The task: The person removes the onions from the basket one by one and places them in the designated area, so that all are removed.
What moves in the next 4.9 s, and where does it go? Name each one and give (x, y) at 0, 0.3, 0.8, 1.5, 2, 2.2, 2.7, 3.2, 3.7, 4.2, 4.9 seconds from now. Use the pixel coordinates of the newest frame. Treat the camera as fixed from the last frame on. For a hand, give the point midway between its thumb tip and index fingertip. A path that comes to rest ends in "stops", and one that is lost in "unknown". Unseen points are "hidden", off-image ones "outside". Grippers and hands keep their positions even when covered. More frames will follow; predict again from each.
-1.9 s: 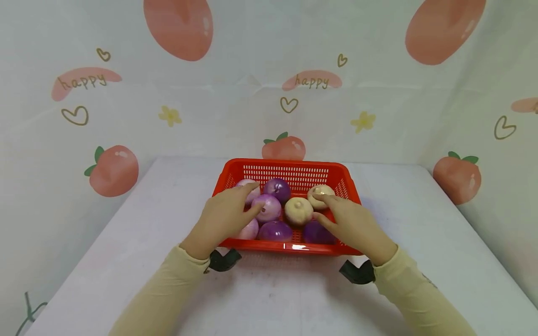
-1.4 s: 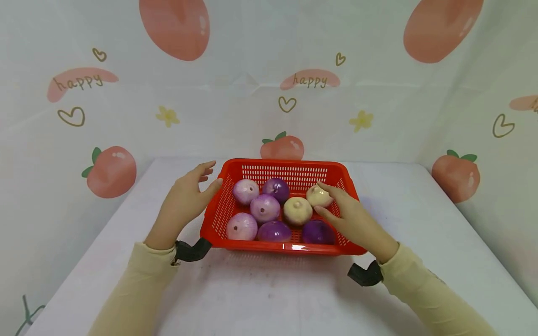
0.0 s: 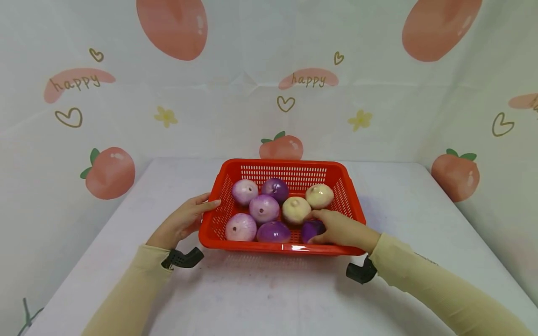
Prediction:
dark purple onion: (314, 231) (314, 232) (313, 231) (319, 216) (350, 175) (366, 158) (376, 154) (365, 171) (363, 176) stops
right hand: (304, 233) (304, 233) (303, 233) (311, 217) (343, 172) (359, 155) (370, 150) (362, 167) (361, 173) stops

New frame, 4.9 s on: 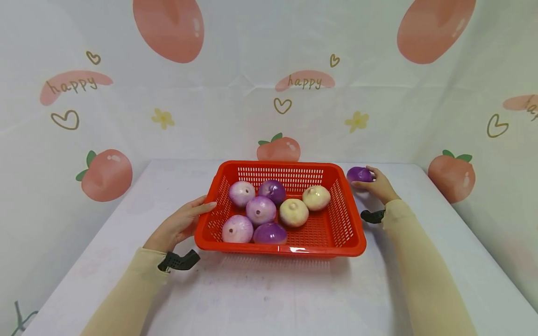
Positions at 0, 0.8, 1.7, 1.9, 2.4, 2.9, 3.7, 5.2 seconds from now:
purple and cream onion: (271, 234) (271, 234) (271, 234) (271, 234) (268, 234) (267, 233) (279, 199) (393, 150)
right hand: (360, 174) (374, 145) (274, 197) (265, 212) (259, 233) (257, 238) (274, 199) (397, 146)

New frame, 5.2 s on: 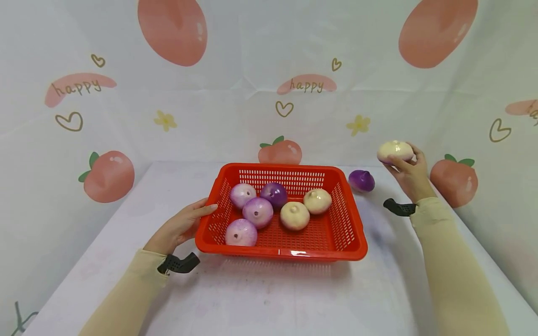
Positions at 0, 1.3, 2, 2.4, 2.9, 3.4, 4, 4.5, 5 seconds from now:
purple and cream onion: (395, 153) (391, 182) stops
right hand: (399, 150) (395, 180) stops

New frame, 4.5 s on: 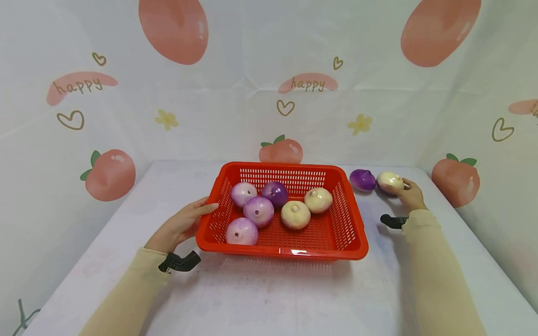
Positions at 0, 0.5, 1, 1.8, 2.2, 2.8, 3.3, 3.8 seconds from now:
purple and cream onion: (295, 215) (295, 215) (295, 215) (295, 215) (295, 215) (290, 221) (289, 202) (344, 139)
right hand: (396, 181) (395, 181) (403, 160) (301, 157) (284, 195) (286, 222) (286, 203) (343, 139)

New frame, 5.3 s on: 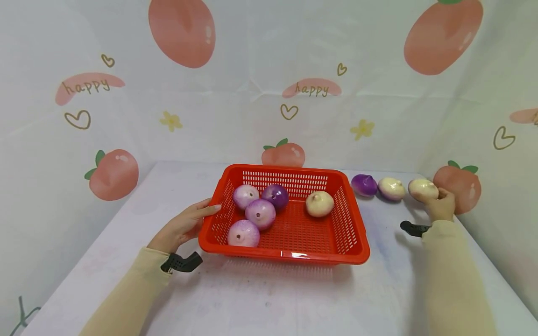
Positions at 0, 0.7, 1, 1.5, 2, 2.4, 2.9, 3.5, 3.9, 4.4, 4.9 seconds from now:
right hand: (428, 191) (425, 194) (425, 193) (426, 194) (425, 194) (425, 194) (426, 162) (350, 137) (320, 161) (306, 182) (302, 194)

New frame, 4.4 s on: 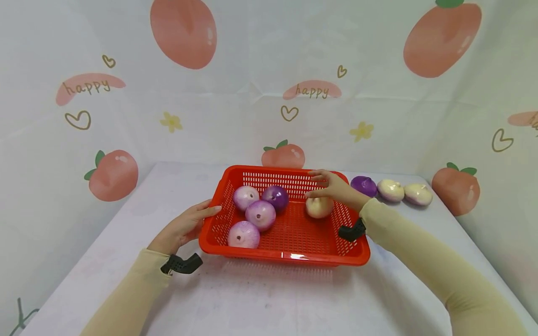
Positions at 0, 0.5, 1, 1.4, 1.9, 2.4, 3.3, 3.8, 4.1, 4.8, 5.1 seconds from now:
purple and cream onion: (319, 205) (313, 209) (302, 218) (301, 221) (310, 186) (371, 154) (370, 202) (367, 206) stops
right hand: (306, 183) (302, 195) (299, 216) (297, 220) (309, 185) (373, 153) (372, 200) (369, 204) stops

